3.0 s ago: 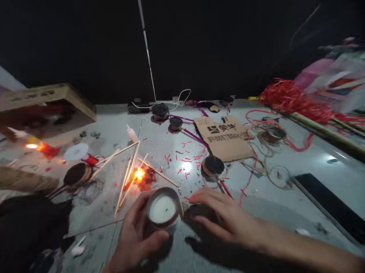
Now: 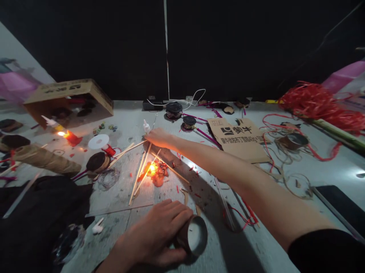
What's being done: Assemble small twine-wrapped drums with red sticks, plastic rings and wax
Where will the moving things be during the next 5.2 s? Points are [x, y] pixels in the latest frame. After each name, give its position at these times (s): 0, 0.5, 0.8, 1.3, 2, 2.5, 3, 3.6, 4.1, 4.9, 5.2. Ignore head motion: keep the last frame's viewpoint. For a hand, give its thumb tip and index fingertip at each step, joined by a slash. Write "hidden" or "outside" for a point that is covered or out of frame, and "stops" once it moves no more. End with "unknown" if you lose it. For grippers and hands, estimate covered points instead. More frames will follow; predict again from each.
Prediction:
white candle in round tin: [193, 236] [194, 235] [194, 235] [194, 231] [191, 227] [191, 223] stops
wooden chopstick: [128, 149] [214, 117] [282, 162] [212, 159] [181, 166] stops
left hand: [184, 252]/[195, 225] [185, 248]/[197, 225] [183, 247]/[198, 223] [182, 245]/[195, 221] [181, 242]/[185, 227] [190, 236]/[177, 219] [177, 228]/[167, 248] [133, 256]/[128, 251] [122, 238]/[125, 251] unknown
right hand: [142, 146]/[142, 140] [188, 147]/[189, 148] [223, 151]/[208, 156] [195, 160]/[187, 160] [173, 170]/[174, 173] [174, 169]/[175, 171] [173, 169]/[174, 172] [175, 168]/[175, 172] stops

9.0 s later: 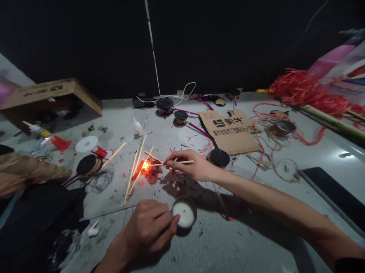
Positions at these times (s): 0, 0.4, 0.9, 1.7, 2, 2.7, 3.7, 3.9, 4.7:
wooden chopstick: [170, 163] [170, 163] [192, 162] [241, 212] [235, 212] stops
left hand: [175, 213]/[167, 231] [175, 214]/[168, 232] [179, 236]/[169, 244] [177, 241]/[164, 248] [178, 238]/[166, 245] stops
right hand: [165, 165]/[166, 169] [166, 164]/[166, 168] [190, 160]/[186, 166] [237, 212]/[232, 219] [229, 213]/[222, 215] [225, 215]/[220, 218] stops

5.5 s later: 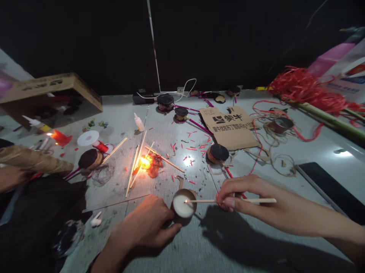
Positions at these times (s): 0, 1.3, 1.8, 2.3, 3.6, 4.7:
wooden chopstick: [231, 201] hidden hidden [262, 179] [185, 166] [182, 168]
left hand: [178, 228]/[167, 233] [177, 227]/[164, 236] [178, 225]/[163, 238] [177, 226]/[163, 238] [170, 229]/[161, 237] [168, 228]/[158, 236]

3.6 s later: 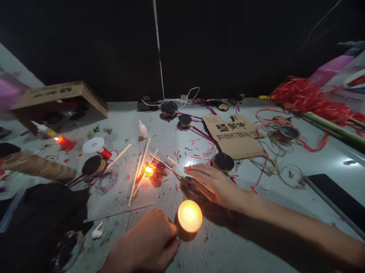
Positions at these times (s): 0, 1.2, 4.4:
left hand: [175, 243]/[165, 252] [172, 242]/[163, 252] [100, 113]/[88, 118]
right hand: [194, 182]/[183, 176] [280, 124]/[296, 117] [270, 258]/[236, 214]

